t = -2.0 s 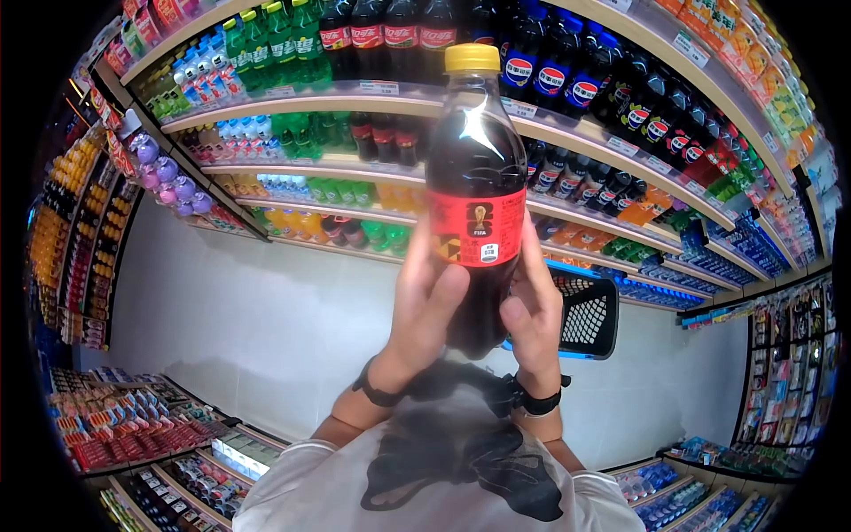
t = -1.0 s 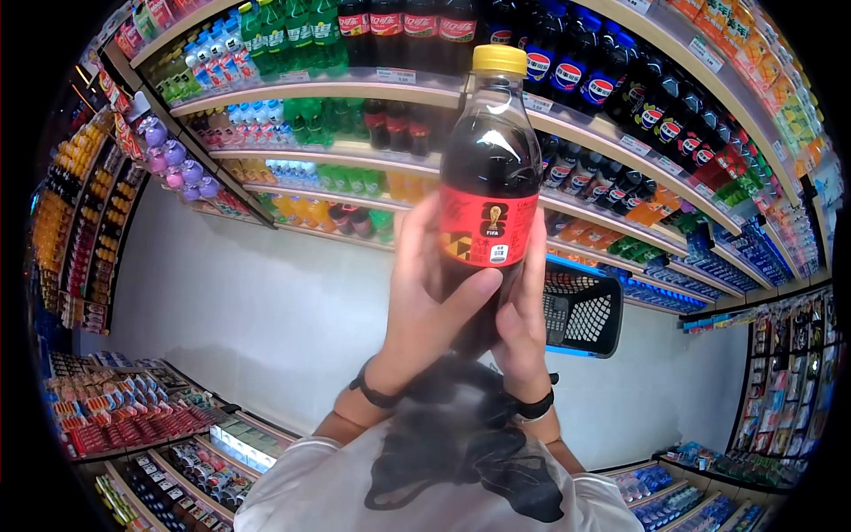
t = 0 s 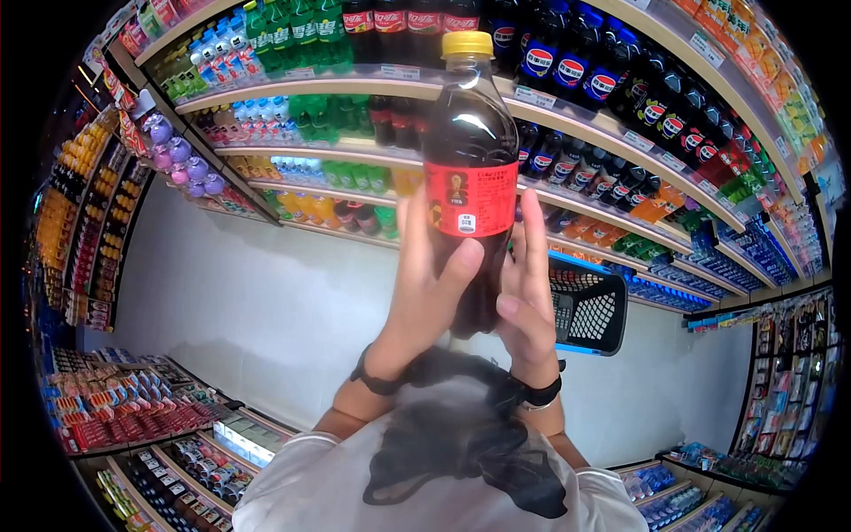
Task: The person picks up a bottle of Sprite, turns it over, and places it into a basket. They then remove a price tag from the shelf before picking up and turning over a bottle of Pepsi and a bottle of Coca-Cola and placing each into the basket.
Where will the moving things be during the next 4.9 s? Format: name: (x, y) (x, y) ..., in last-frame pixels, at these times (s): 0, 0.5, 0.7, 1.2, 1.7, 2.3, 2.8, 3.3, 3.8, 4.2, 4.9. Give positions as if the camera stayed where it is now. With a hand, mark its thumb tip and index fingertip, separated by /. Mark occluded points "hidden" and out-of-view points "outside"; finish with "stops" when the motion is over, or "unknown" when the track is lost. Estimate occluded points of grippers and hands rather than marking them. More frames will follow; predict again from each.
Coca-Cola bottle with yellow cap and red label: (471, 189) (464, 185) (467, 182) (477, 174) (494, 175) (523, 176) (509, 199) (525, 222) (583, 275) (579, 346) (546, 436)
left hand: (480, 243)/(444, 173) (471, 227)/(444, 172) (474, 226)/(440, 167) (506, 228)/(434, 151) (508, 225)/(450, 144) (525, 230)/(484, 150) (501, 226)/(448, 163) (509, 249)/(487, 190) (563, 288)/(566, 251) (551, 348)/(564, 312) (536, 441)/(536, 407)
right hand: (506, 306)/(524, 190) (504, 308)/(506, 193) (496, 305)/(506, 186) (480, 283)/(514, 180) (509, 254)/(530, 168) (517, 249)/(560, 175) (525, 276)/(537, 188) (522, 303)/(560, 214) (597, 345)/(620, 270) (595, 401)/(605, 327) (554, 457)/(581, 423)

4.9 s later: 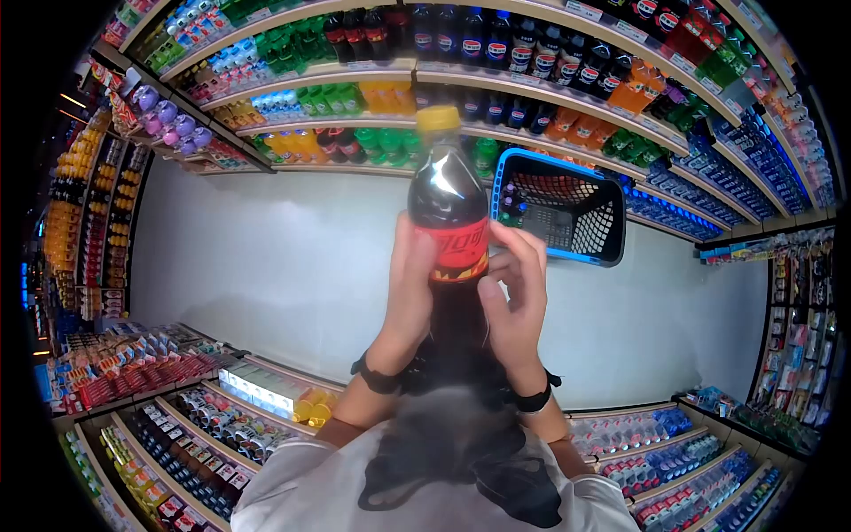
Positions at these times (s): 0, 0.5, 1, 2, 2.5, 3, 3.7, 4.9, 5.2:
Coca-Cola bottle with yellow cap and red label: (451, 239) (588, 219) (648, 182) (649, 128) (608, 119) (554, 119) (561, 142) (683, 145) (693, 151)
left hand: (425, 231)/(439, 205) (569, 205)/(572, 203) (657, 188)/(622, 165) (617, 112)/(630, 114) (587, 96)/(581, 84) (566, 142)/(533, 99) (553, 141)/(532, 115) (688, 144)/(665, 127) (695, 153)/(672, 132)
right hand: (473, 280)/(501, 222) (600, 242)/(595, 201) (658, 196)/(648, 173) (674, 153)/(667, 127) (613, 154)/(607, 121) (565, 156)/(567, 121) (557, 181)/(558, 145) (693, 166)/(674, 143) (705, 166)/(688, 142)

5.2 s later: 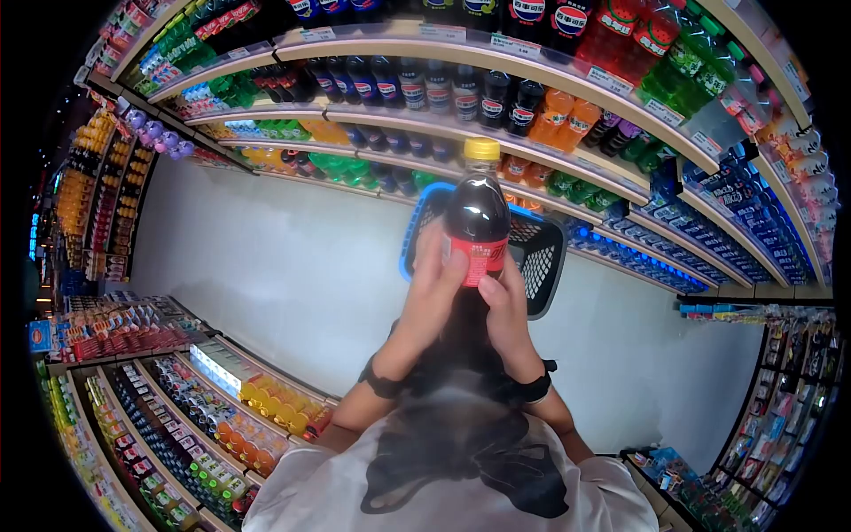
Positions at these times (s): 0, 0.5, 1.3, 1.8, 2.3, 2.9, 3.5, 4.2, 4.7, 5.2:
Coca-Cola bottle with yellow cap and red label: (475, 245) (508, 229) (439, 208) (442, 217) (452, 247) (482, 254) (474, 262) (464, 273) (464, 263) (465, 259)
left hand: (461, 252)/(451, 213) (491, 243)/(481, 200) (431, 221)/(420, 157) (416, 194)/(439, 179) (456, 272)/(449, 220) (477, 270)/(481, 246) (479, 258)/(483, 261) (464, 267)/(466, 267) (462, 269)/(463, 267) (417, 288)/(420, 287)
right hand: (476, 274)/(479, 228) (503, 256)/(519, 223) (420, 245)/(470, 191) (455, 240)/(480, 202) (475, 258)/(473, 243) (497, 255)/(498, 250) (476, 264)/(471, 263) (466, 266)/(465, 268) (468, 268)/(465, 269) (501, 297)/(497, 294)

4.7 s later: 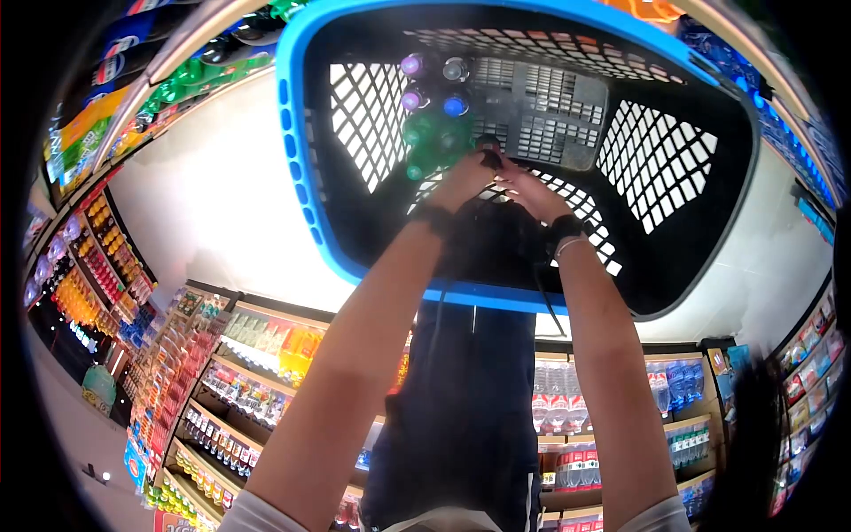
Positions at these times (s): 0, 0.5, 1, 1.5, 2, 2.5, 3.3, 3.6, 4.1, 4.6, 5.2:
Coca-Cola bottle with yellow cap and red label: (489, 165) (483, 218) hidden hidden hidden hidden hidden hidden hidden hidden hidden
left hand: (487, 172)/(488, 162) (385, 304)/(392, 288) (290, 397)/(306, 379) (122, 371)/(122, 360) (102, 360)/(104, 348) unknown
right hand: (500, 172)/(496, 162) (592, 316)/(584, 295) (615, 430)/(599, 406) (247, 479)/(271, 463) (203, 332)/(214, 317) unknown

